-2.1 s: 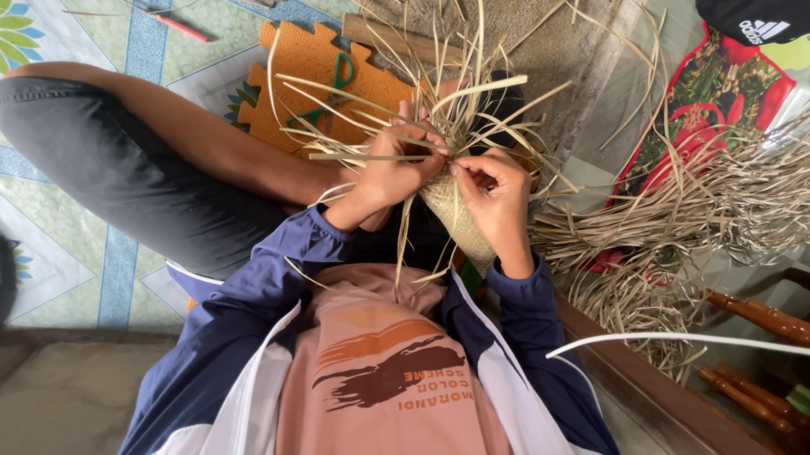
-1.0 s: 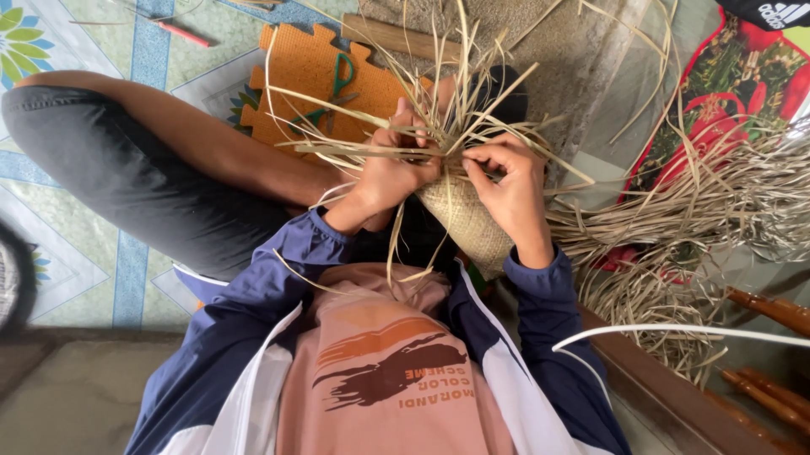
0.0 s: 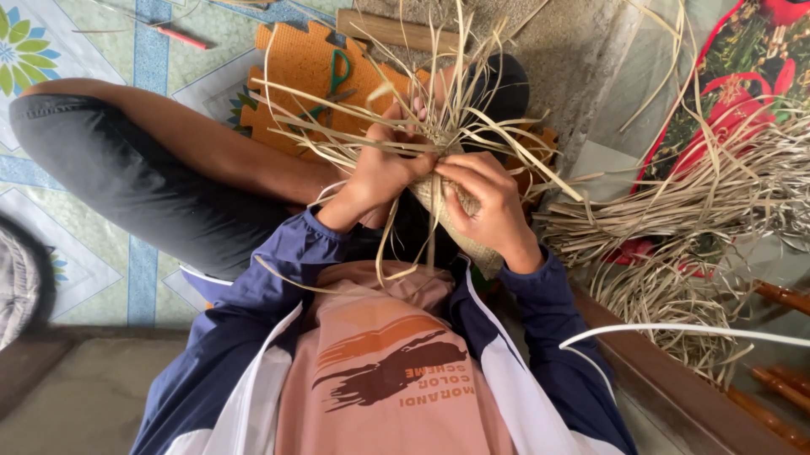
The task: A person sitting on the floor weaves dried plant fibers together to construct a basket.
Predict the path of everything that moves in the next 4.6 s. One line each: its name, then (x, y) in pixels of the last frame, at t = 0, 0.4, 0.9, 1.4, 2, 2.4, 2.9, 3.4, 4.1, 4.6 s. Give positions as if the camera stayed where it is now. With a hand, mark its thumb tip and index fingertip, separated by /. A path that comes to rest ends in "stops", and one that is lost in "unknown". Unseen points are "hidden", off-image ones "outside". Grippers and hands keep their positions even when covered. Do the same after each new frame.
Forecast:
partly woven straw basket: (447, 205) (451, 206) (455, 208) (456, 207) (461, 189) (463, 191) (452, 205) (448, 190) stops
left hand: (435, 158)/(417, 124) (441, 163)/(422, 113) (444, 158)/(421, 129) (448, 166)/(430, 137) (446, 153)/(421, 126) (452, 154)/(429, 123) (437, 160)/(440, 141) (439, 161)/(447, 126) (437, 154)/(441, 126) (439, 150)/(435, 105)
right hand: (445, 180)/(434, 170) (454, 164)/(443, 161) (459, 157)/(462, 153) (457, 170)/(451, 169) (418, 210)/(412, 211) (434, 185)/(438, 178) (432, 187)/(434, 179) (430, 182)/(434, 174) (432, 174)/(436, 167) (434, 170)/(448, 154)

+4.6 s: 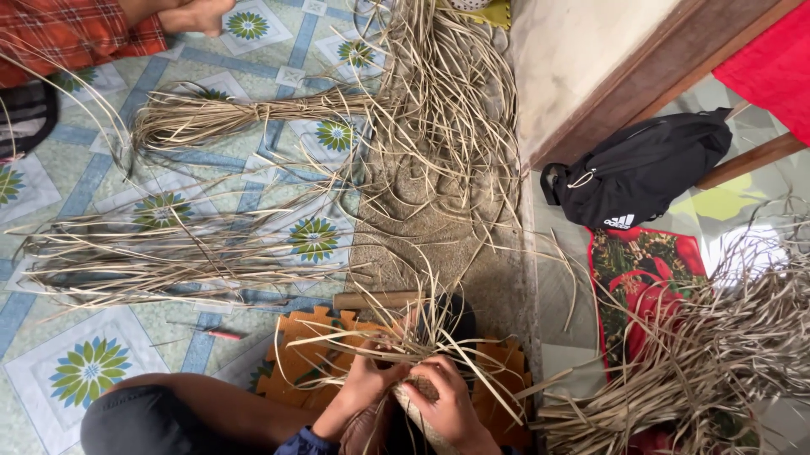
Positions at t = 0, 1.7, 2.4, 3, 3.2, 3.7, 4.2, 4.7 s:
partly woven straw basket: (420, 402) (420, 384) (424, 395) (425, 403) (424, 403) (423, 400) stops
left hand: (406, 371)/(397, 338) (397, 427)/(394, 429) (410, 372)/(406, 367) (412, 369)/(410, 366) (414, 366)/(408, 361) (405, 373)/(403, 360) (402, 367)/(388, 352) (400, 371)/(391, 349)
right hand: (405, 389)/(411, 372) (399, 393)/(405, 379) (398, 396)/(401, 381) (415, 368)/(414, 363) (415, 369)/(415, 366) (413, 370)/(408, 366) (401, 379)/(403, 373) (406, 378)/(408, 379)

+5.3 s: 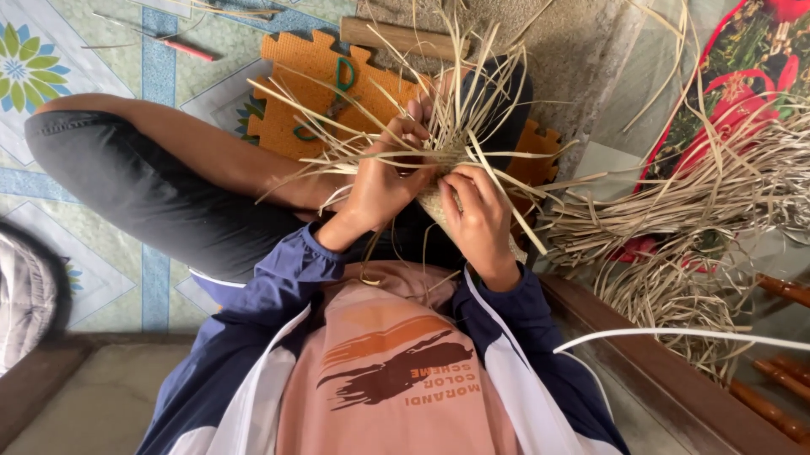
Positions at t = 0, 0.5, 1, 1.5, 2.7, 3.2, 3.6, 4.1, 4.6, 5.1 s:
partly woven straw basket: (456, 206) (455, 207) (458, 211) (469, 211) (464, 215) (468, 215) (469, 218) (468, 226) (466, 217) (462, 207)
left hand: (436, 167)/(428, 136) (439, 175)/(437, 163) (443, 179)/(438, 172) (444, 177)/(444, 166) (450, 179)/(452, 172) (453, 177)/(441, 160) (450, 173)/(437, 155) (456, 168)/(442, 151) (444, 154)/(415, 140) (448, 159)/(443, 131)
right hand: (441, 178)/(444, 180) (443, 180)/(449, 177) (443, 180)/(453, 180) (440, 304)/(432, 298) (462, 178)/(467, 175) (463, 179)/(468, 176) (459, 175)/(465, 173) (462, 168)/(469, 165) (483, 159)/(491, 163) (500, 172)/(501, 165)

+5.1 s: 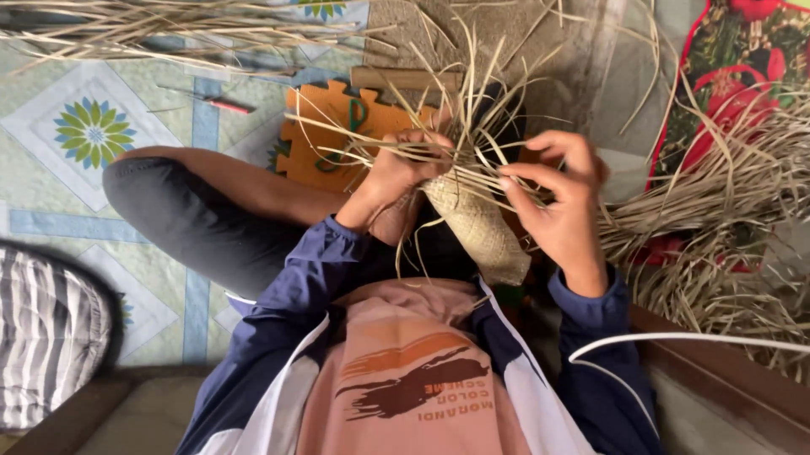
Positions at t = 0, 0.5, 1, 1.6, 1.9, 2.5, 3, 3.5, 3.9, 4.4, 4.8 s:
left hand: (455, 173)/(449, 150) (451, 183)/(450, 163) (444, 176)/(444, 152) (450, 176)/(437, 131) (451, 181)/(437, 128) (457, 180)/(445, 136) (452, 178)/(427, 135) (453, 180)/(435, 136) (447, 175)/(426, 139) (447, 173)/(422, 148) (456, 183)/(436, 151)
right hand: (501, 177)/(500, 169) (461, 178)/(461, 178) (460, 177)/(462, 178) (446, 179)/(443, 171) (459, 161)/(465, 159) (459, 172)/(462, 171) (461, 175)/(459, 172) (463, 175)/(467, 176) (450, 203)/(445, 205) (455, 192)/(450, 182) (459, 173)/(452, 172)

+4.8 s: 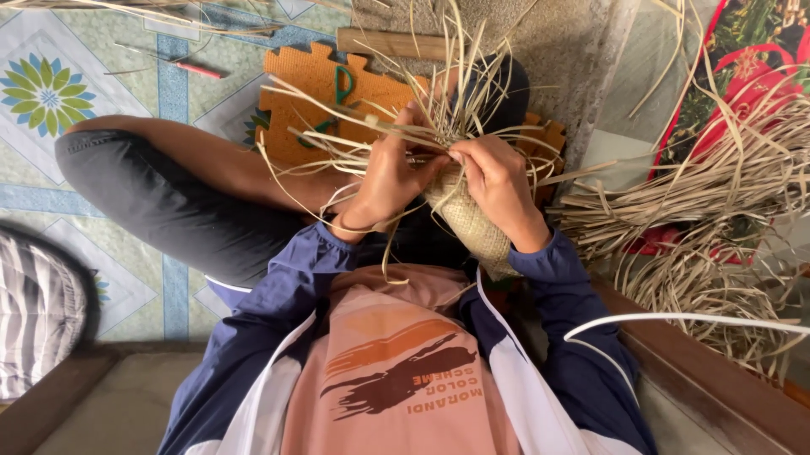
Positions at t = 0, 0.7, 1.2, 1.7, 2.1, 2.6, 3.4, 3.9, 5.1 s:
partly woven straw basket: (466, 207) (465, 216) (464, 208) (464, 214) (466, 215) (460, 216) (410, 199) (453, 203) (455, 201)
left hand: (453, 160)/(431, 125) (439, 171)/(427, 137) (445, 174)/(437, 140) (451, 176)/(440, 148) (460, 177)/(447, 144) (452, 156)/(442, 108) (412, 129)/(412, 77) (442, 140)/(424, 129) (420, 129)/(423, 120)
right hand: (456, 149)/(449, 149) (522, 118)/(535, 112) (463, 164)/(469, 150) (466, 173)/(465, 180) (453, 183)/(454, 190) (457, 171)/(453, 161) (420, 127)/(423, 119) (449, 138)/(449, 134) (430, 153)/(423, 140)

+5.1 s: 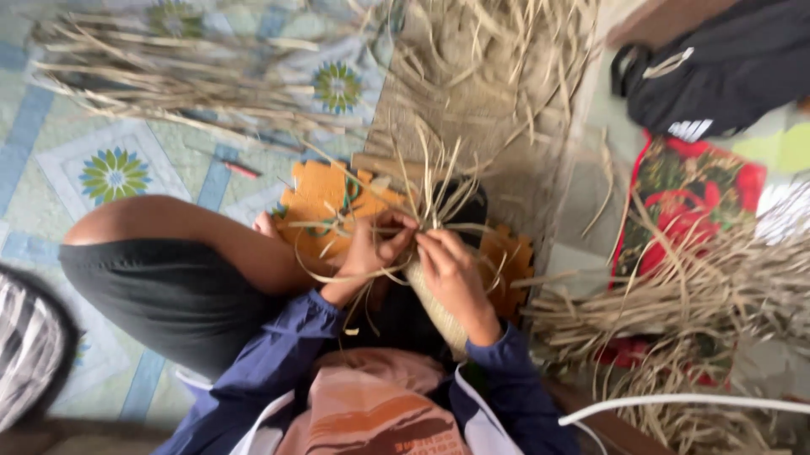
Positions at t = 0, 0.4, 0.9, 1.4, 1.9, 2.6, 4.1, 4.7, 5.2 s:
right hand: (420, 248)/(416, 238) (417, 254)/(417, 238) (426, 231)/(429, 238) (431, 226)/(480, 211) (431, 234)/(427, 235) (429, 244)/(435, 244) (426, 234)/(418, 232) (428, 232)/(423, 232) (425, 232)/(426, 233)

